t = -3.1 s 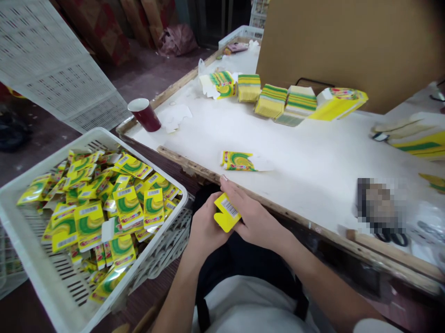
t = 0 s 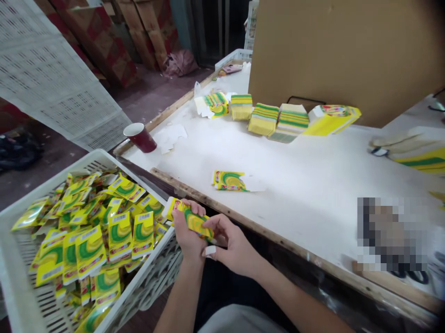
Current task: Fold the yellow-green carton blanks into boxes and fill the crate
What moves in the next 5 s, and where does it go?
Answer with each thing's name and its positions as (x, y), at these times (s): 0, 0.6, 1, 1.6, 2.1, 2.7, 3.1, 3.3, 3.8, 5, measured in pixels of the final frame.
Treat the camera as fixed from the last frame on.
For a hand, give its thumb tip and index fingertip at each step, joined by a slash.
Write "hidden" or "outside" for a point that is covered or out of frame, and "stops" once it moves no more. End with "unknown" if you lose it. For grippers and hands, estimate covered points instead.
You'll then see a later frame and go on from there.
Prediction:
yellow-green carton: (191, 220) (232, 228) (239, 269) (259, 281) (259, 253) (249, 259) (248, 253) (242, 242) (120, 234) (113, 246)
yellow-green carton: (232, 181) (232, 181) (232, 181) (232, 181) (232, 181) (232, 181) (232, 181) (232, 181) (230, 182) (205, 247)
left hand: (174, 208)/(190, 207) (209, 234)/(194, 203) (253, 265)/(234, 229) (262, 280)/(253, 248) (260, 265)/(248, 231) (248, 268)/(246, 239) (253, 267)/(249, 235) (243, 255)/(239, 225) (144, 229)/(117, 220) (196, 244)/(196, 228)
right hand: (205, 250)/(207, 229) (258, 226)/(242, 227) (270, 257)/(254, 255) (266, 266)/(244, 237) (265, 241)/(257, 211) (268, 278)/(252, 274) (262, 264)/(248, 258) (247, 255)/(241, 221) (245, 188)/(236, 181) (226, 263)/(219, 248)

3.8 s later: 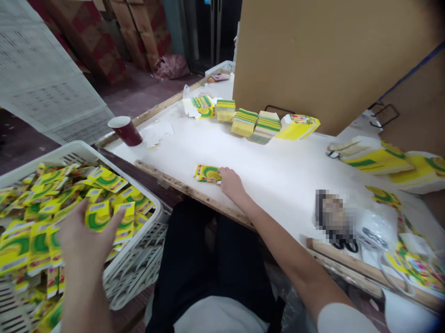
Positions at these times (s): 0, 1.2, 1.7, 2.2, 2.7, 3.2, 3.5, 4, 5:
yellow-green carton: (99, 216) (92, 225) stops
yellow-green carton: (210, 174) (180, 221) (198, 203) (208, 224) (212, 234) (208, 229) (209, 229) (204, 218) (201, 225)
left hand: (123, 210)/(96, 201) (172, 214)/(174, 206) (157, 212)/(137, 196) (218, 238)/(210, 213) (222, 242)/(214, 210) (216, 239)/(209, 208) (217, 236)/(212, 209) (208, 231)/(200, 210) (202, 240)/(203, 213)
right hand: (223, 179)/(216, 174) (199, 236)/(194, 223) (221, 213)/(215, 208) (226, 205)/(242, 181) (220, 209)/(233, 189) (211, 220)/(225, 192) (212, 215)/(212, 193) (215, 222)/(205, 199) (205, 238)/(190, 224)

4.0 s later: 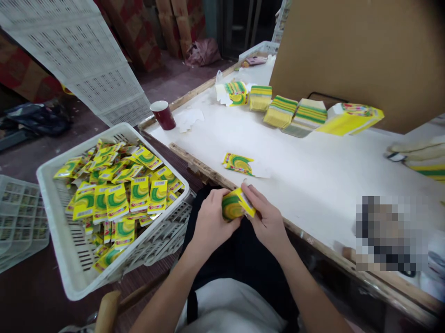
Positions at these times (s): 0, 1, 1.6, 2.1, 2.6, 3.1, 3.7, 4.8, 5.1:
yellow-green carton: (237, 203) (231, 209) (106, 191) stops
yellow-green carton: (239, 164) (239, 164) (237, 164) (191, 195) (216, 194) (224, 207) (238, 218) (234, 216) (232, 211)
left hand: (237, 216)/(232, 195) (230, 223)/(233, 199) (195, 189)/(184, 175) (180, 188)/(198, 179) (207, 191)/(208, 186) (237, 219)/(226, 198) (241, 227)/(242, 208) (235, 230)/(238, 201) (232, 227)/(237, 198)
right hand: (246, 209)/(239, 186) (235, 222)/(222, 206) (252, 174)/(246, 164) (210, 220)/(211, 197) (242, 201)/(238, 194) (249, 204)/(238, 192) (239, 206)/(233, 184) (241, 227)/(224, 225) (234, 224)/(219, 214)

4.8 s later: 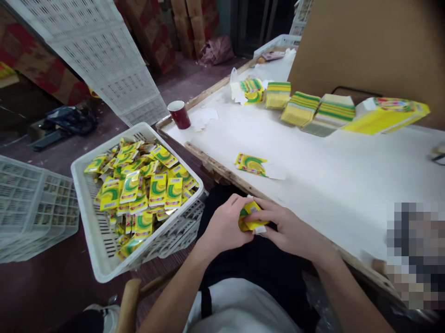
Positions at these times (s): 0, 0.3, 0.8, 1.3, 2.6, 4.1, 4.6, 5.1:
yellow-green carton: (252, 165) (252, 165) (252, 165) (248, 166) (216, 194) (220, 195) stops
left hand: (251, 231)/(254, 202) (248, 227)/(254, 198) (178, 167)/(135, 151) (228, 196)/(226, 182) (213, 186)/(222, 181) (218, 184)/(226, 187) stops
right hand: (258, 228)/(240, 225) (251, 225)/(236, 214) (267, 174)/(267, 159) (262, 174)/(261, 164) (234, 213)/(236, 203) (230, 222)/(230, 203) stops

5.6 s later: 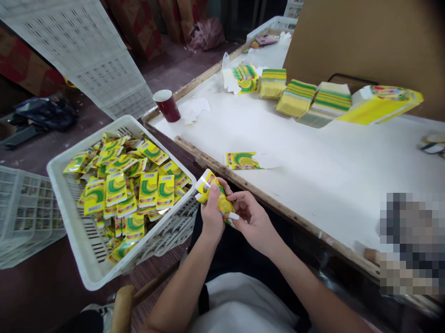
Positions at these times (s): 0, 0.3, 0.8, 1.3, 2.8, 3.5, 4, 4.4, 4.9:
left hand: (215, 183)/(224, 186) (215, 183)/(227, 184) (215, 183)/(227, 184) (211, 184)/(227, 183) (209, 185)/(228, 183) (213, 184)/(229, 183) (217, 184)/(229, 183) (216, 185)/(229, 183) (205, 189)/(222, 188)

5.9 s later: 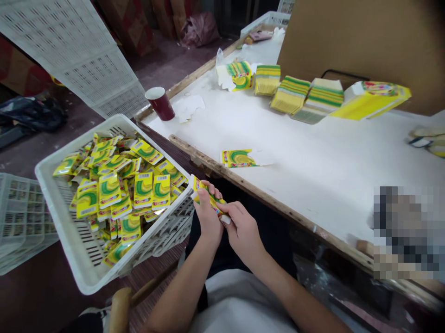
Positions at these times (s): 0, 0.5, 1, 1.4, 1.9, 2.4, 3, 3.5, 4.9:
yellow-green carton: (210, 199) (208, 197) (211, 193) (228, 206) (240, 212) (237, 202) (236, 199) (182, 176) hidden
yellow-green carton: (239, 158) (239, 158) (239, 158) (239, 158) (239, 158) (239, 158) (239, 158) (239, 158) (201, 208)
left hand: (199, 187)/(208, 187) (185, 189)/(207, 184) (184, 186)/(201, 179) (230, 214)/(230, 183) (239, 216)/(242, 194) (237, 208)/(232, 183) (234, 208)/(233, 188) (195, 187)/(175, 170) (196, 194)/(201, 193)
right hand: (225, 216)/(214, 209) (225, 221)/(217, 206) (236, 211)/(228, 206) (246, 209)/(232, 209) (239, 202)/(231, 183) (246, 207)/(236, 186) (247, 209)/(234, 198) (241, 182)/(244, 155) (217, 244)/(215, 224)

